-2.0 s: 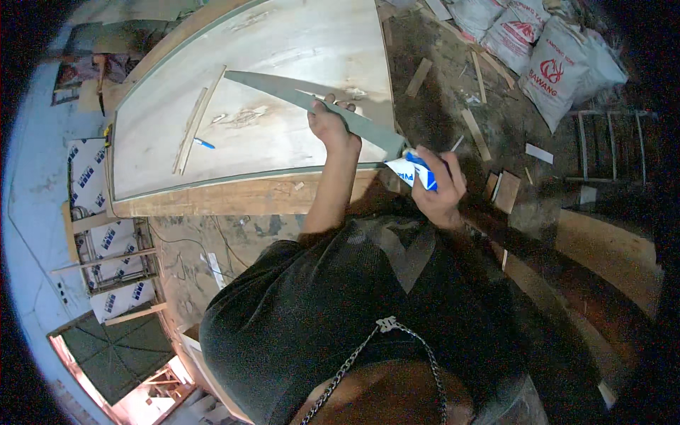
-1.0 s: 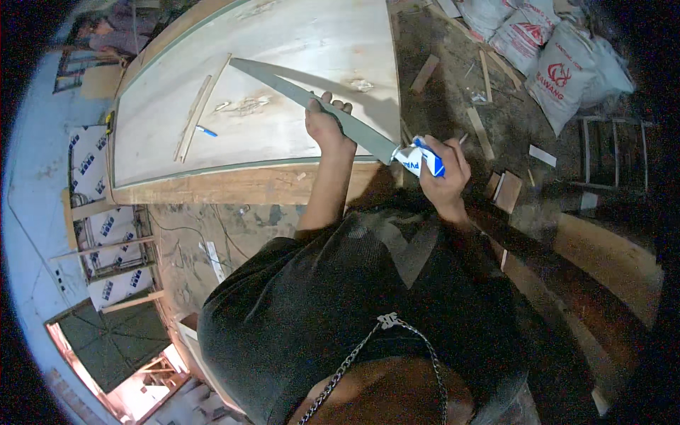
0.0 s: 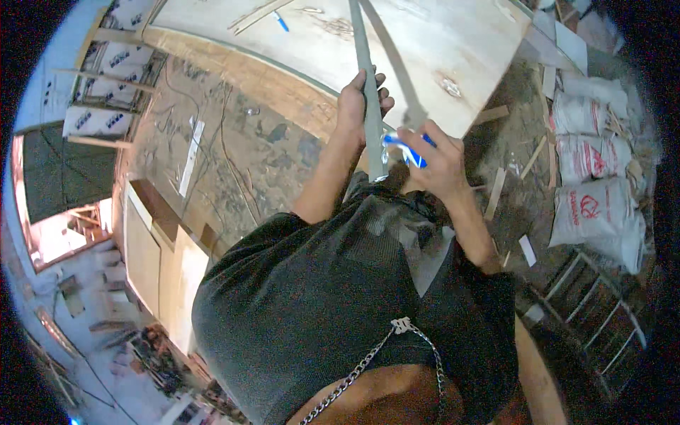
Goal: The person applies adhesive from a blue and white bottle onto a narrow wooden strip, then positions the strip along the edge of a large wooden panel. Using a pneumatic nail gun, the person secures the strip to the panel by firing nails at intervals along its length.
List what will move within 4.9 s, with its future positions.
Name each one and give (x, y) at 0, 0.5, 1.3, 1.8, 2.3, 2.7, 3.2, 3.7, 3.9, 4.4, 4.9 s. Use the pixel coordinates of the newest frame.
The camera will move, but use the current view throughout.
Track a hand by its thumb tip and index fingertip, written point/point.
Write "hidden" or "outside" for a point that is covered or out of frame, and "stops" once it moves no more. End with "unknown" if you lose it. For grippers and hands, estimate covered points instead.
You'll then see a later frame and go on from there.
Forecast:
long gray-green wooden strip: (368, 74) (358, 80) (333, 120) (322, 145) (316, 149) (315, 144) (324, 147) (323, 153) (323, 154) (292, 120) (332, 30)
blue and white glue pouch: (410, 149) (380, 142) (342, 120) (302, 103) (310, 74) (323, 57) (335, 43) (340, 36) (340, 35) (360, 13) outside
left hand: (359, 67)/(373, 66) (352, 87)/(369, 80) (326, 130)/(340, 120) (310, 162)/(325, 154) (303, 181)/(315, 167) (300, 191)/(313, 177) (303, 208)/(316, 198) (302, 214)/(316, 202) (301, 218)/(316, 204) (290, 194)/(287, 176) (295, 192)/(286, 188)
right hand: (415, 148)/(403, 127) (391, 132)/(380, 115) (365, 104)/(353, 94) (354, 83)/(341, 74) (358, 61)/(344, 50) (364, 45)/(347, 34) (360, 33)/(356, 21) (356, 23)/(357, 12) (355, 20)/(355, 10) outside unknown

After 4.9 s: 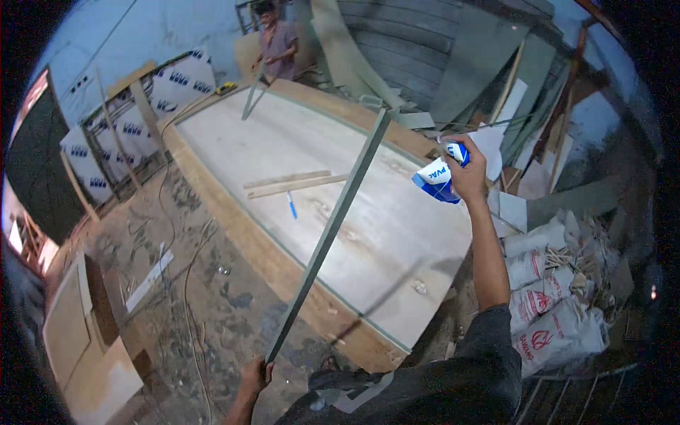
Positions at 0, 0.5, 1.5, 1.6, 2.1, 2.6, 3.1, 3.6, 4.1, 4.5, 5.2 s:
long gray-green wooden strip: (333, 228) (349, 218) (358, 220) (362, 224) (363, 226) (371, 240) (247, 235) (336, 210) (432, 267) (436, 269) (442, 269)
blue and white glue pouch: (440, 174) (470, 146) (452, 139) (455, 138) (458, 139) (455, 169) (348, 258) (343, 252) stops
left hand: (271, 362)/(264, 356) (262, 351)/(255, 343) (264, 347)/(258, 334) (265, 346)/(258, 335) (265, 345)/(260, 336) (270, 348)/(267, 339) (254, 347)/(247, 340) (308, 299)/(301, 291) (394, 310)/(389, 303) (413, 300)/(410, 294) (419, 295)/(415, 288)
right hand: (447, 153)/(447, 138) (473, 121)/(471, 105) (460, 116)/(453, 99) (462, 117)/(455, 100) (463, 117)/(460, 104) (462, 145)/(462, 132) (365, 241)/(372, 238) (380, 251)/(395, 247) (451, 345)/(454, 343) (441, 341)/(445, 338) (446, 348)/(450, 346)

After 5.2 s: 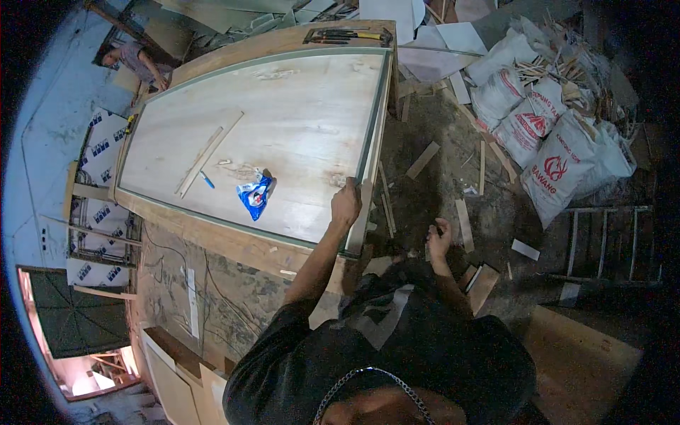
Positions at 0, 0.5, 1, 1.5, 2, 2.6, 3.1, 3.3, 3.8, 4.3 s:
long gray-green wooden strip: (368, 146) (370, 153) (361, 177) (361, 180) (365, 183) (366, 174) (366, 180) (364, 185) stops
left hand: (357, 186)/(351, 180) (358, 191)/(353, 183) (359, 188)/(353, 183) (359, 206)/(352, 199) (364, 203)/(362, 194) (366, 208)/(361, 196) (365, 209)/(362, 198) (364, 208)/(361, 197) (363, 214)/(360, 199) (366, 216)/(362, 198)
right hand: (432, 221)/(437, 216) (433, 212)/(437, 207) (366, 176)/(374, 165) (354, 167)/(365, 154) (358, 161)/(370, 148) (360, 164)/(369, 154) (366, 252)/(367, 239) (367, 261)/(368, 247) (366, 263)/(364, 254) (366, 262)/(366, 254)

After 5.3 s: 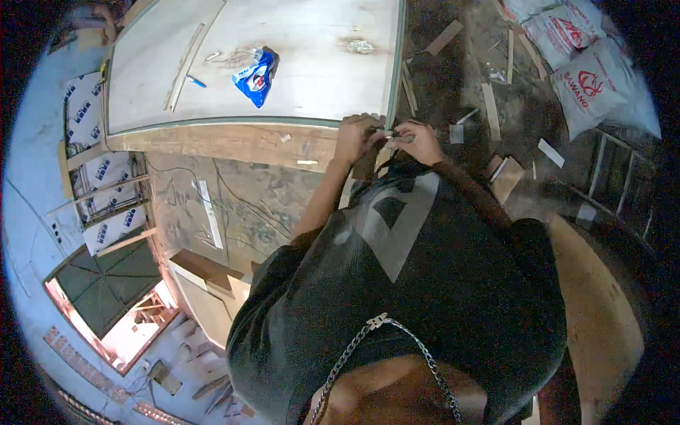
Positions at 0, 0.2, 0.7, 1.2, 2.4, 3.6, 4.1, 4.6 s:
long gray-green wooden strip: (398, 53) (399, 51) (399, 46) (396, 47) (399, 28) (400, 26) stops
left hand: (386, 133)/(379, 123) (396, 130)/(380, 123) (403, 114)/(375, 72) (376, 101)/(328, 79) (392, 133)/(373, 120) (388, 133)/(367, 121) (390, 131)/(369, 118) (391, 139)/(373, 124)
right hand: (392, 141)/(396, 128) (393, 141)/(398, 127) (402, 138)/(409, 120) (407, 92)/(408, 91) (394, 120)/(384, 117) (389, 123)/(379, 120) (393, 118)/(382, 117) (395, 129)/(384, 121)

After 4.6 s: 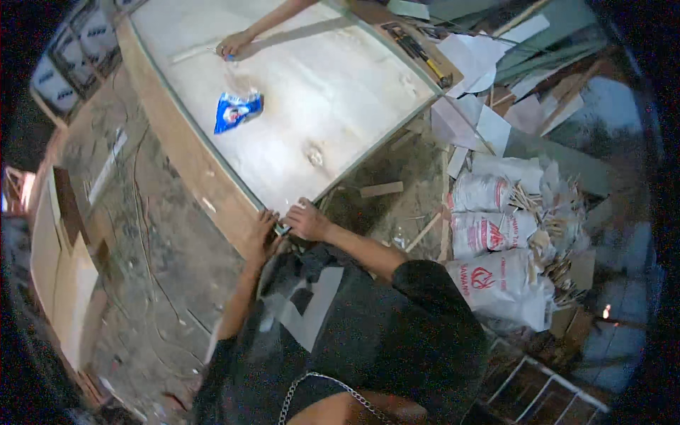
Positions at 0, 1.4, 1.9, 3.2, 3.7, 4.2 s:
long gray-green wooden strip: (361, 159) (389, 129) (388, 132) (350, 154) (348, 142) (345, 145)
left hand: (281, 234)/(277, 213) (413, 102)/(410, 100) (415, 104)/(414, 101) (409, 112)/(409, 100) (405, 114)/(407, 100) (402, 119)/(402, 109)
right hand: (290, 228)/(287, 217) (415, 92)/(415, 100) (408, 98)/(411, 104) (415, 96)/(413, 101) (414, 99)/(412, 104) (420, 104)/(417, 105)

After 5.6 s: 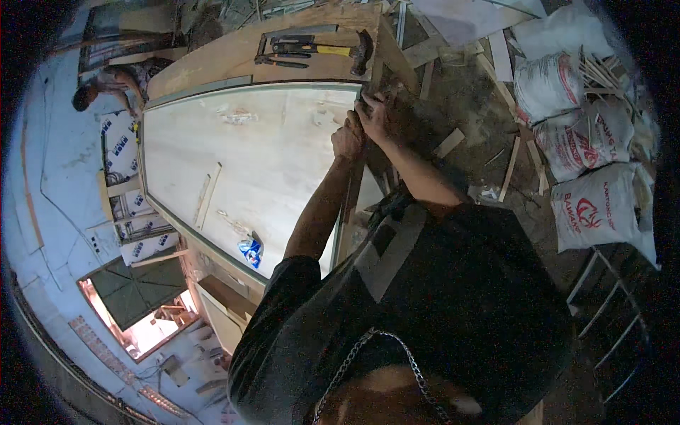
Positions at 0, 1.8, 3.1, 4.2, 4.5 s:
long gray-green wooden strip: (343, 202) (350, 207) (334, 261) (342, 284) (344, 262)
left hand: (362, 123)/(352, 114) (353, 189)/(341, 180) (337, 288)/(334, 289) (346, 286)/(327, 280) (344, 290)/(329, 282)
right hand: (356, 100)/(366, 89) (362, 94)/(368, 86) (334, 286)/(328, 286) (342, 283)/(336, 284) (346, 281)/(340, 282)

